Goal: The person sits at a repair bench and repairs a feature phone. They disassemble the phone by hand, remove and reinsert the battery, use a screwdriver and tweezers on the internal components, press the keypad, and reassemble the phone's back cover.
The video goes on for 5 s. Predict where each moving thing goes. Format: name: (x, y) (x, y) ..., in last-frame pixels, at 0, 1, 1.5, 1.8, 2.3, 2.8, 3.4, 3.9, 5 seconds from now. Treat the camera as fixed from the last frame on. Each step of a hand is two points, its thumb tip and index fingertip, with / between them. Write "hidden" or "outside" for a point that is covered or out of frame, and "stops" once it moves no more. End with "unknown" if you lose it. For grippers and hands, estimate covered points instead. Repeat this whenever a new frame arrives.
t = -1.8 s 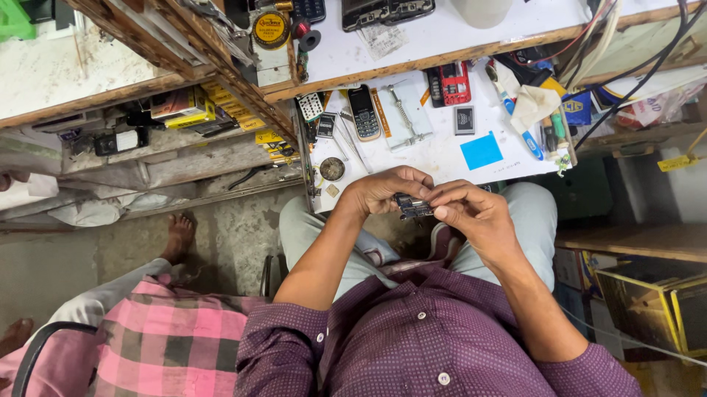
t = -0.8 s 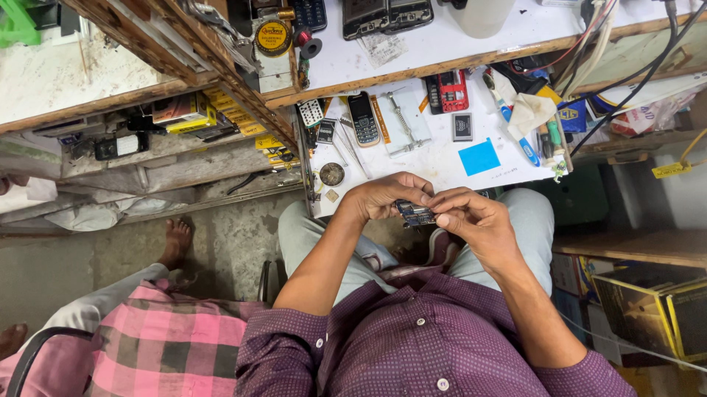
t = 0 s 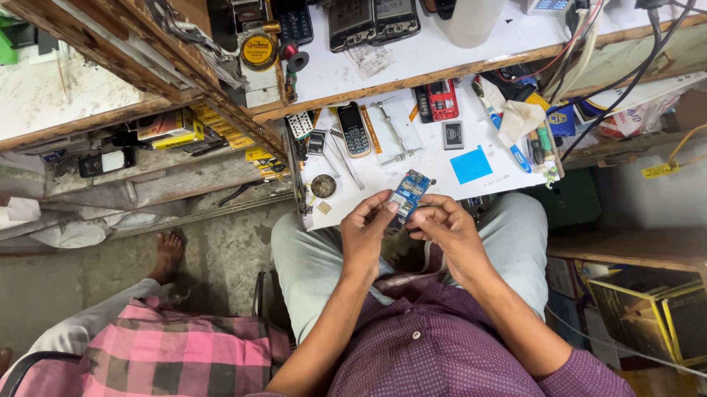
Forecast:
blue phone circuit board with screen: (407, 198) (388, 204) (386, 208) (387, 208) (390, 213) (394, 232) (395, 232) (372, 218) (389, 227)
gray and black phone battery: (453, 135) (453, 135) (449, 138) (450, 142) (476, 149) (426, 217) (424, 224) (438, 214) (407, 224)
left hand: (393, 207)/(391, 195) (382, 211)/(379, 212) (376, 214)/(376, 212) (381, 216)/(379, 214) (383, 221)/(379, 210) (390, 227)/(388, 217) (386, 234)/(389, 223) (353, 214)/(372, 202) (370, 225)/(387, 217)
right hand: (421, 216)/(420, 200) (443, 182)/(446, 171) (446, 159)/(455, 142) (442, 158)/(452, 137) (499, 136)/(470, 139) (404, 229)/(407, 225) (407, 225)/(402, 224) (445, 198)/(424, 209) (412, 223)/(411, 203)

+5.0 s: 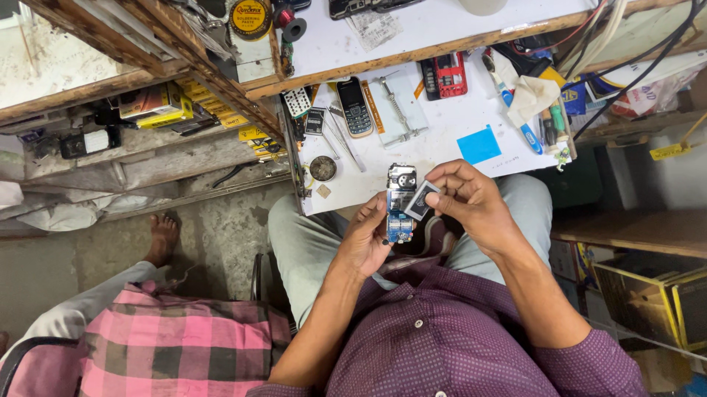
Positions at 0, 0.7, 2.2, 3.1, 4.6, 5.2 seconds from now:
gray and black phone battery: (422, 200) (404, 213) (405, 218) (409, 214) (413, 223) (414, 225)
left hand: (380, 201)/(399, 192) (385, 204)/(400, 197) (387, 205)/(394, 203) (387, 207)/(399, 198) stops
right hand: (428, 198)/(426, 177) (410, 212)/(405, 195) (397, 243)/(395, 202) (418, 241)/(412, 215) (422, 249)/(412, 229) (423, 252)/(412, 231)

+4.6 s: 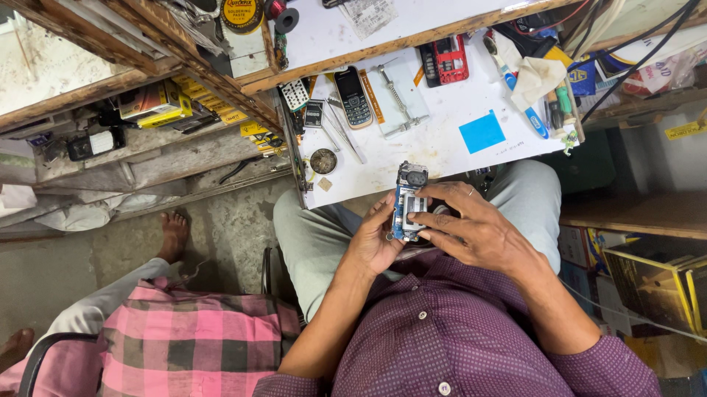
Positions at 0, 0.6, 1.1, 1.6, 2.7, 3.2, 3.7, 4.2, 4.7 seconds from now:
blue phone circuit board with screen: (410, 201) (411, 202) (413, 204) (419, 199) (443, 163) (441, 168) (439, 168) (434, 171) (430, 170)
left hand: (391, 199)/(410, 191) (393, 200)/(411, 190) (397, 200)/(411, 194) (404, 192)/(407, 195) (418, 180)/(403, 171) (423, 184)/(404, 171) (438, 187)/(442, 187) (439, 185)/(432, 189) (435, 182)/(429, 180)
right hand: (426, 237)/(415, 217) (427, 240)/(414, 219) (421, 242)/(420, 222) (438, 228)/(432, 208) (480, 168)/(461, 160) (478, 171)/(458, 164) (475, 183)/(457, 163) (466, 189)/(455, 165) (461, 193)/(449, 163)

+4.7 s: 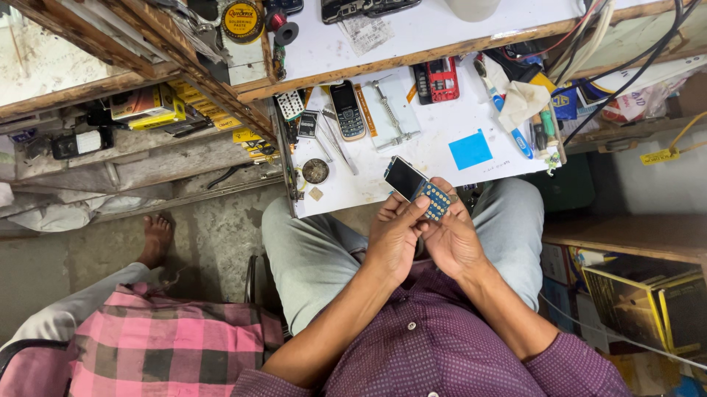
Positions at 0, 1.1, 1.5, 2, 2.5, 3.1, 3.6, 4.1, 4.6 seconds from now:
blue phone circuit board with screen: (418, 189) (410, 211) (412, 207) (410, 207) (408, 209) (415, 168) (421, 172) (405, 172) (411, 182)
left hand: (422, 200)/(416, 197) (412, 230)/(402, 210) (410, 225)/(400, 197) (410, 224)/(402, 201) (405, 223)/(400, 202) (426, 189)/(408, 166) (429, 195)/(411, 167) (414, 194)/(392, 161) (416, 205)/(392, 178)
right hand: (446, 212)/(436, 183) (422, 231)/(416, 205) (422, 222)/(416, 198) (420, 223)/(414, 200) (418, 225)/(412, 203) (432, 174)/(425, 169) (441, 170)/(432, 165) (450, 155)/(451, 141) (418, 178)/(421, 154)

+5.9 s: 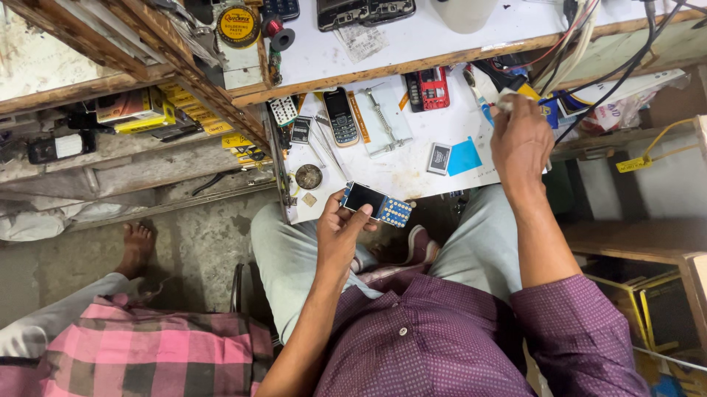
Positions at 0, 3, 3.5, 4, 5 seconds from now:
blue phone circuit board with screen: (376, 205) (366, 203) (368, 199) (371, 201) (369, 188)
left hand: (368, 207)/(359, 187) (359, 209)/(337, 187) (367, 214)/(342, 186) (368, 219)/(353, 182) (366, 204)/(350, 173)

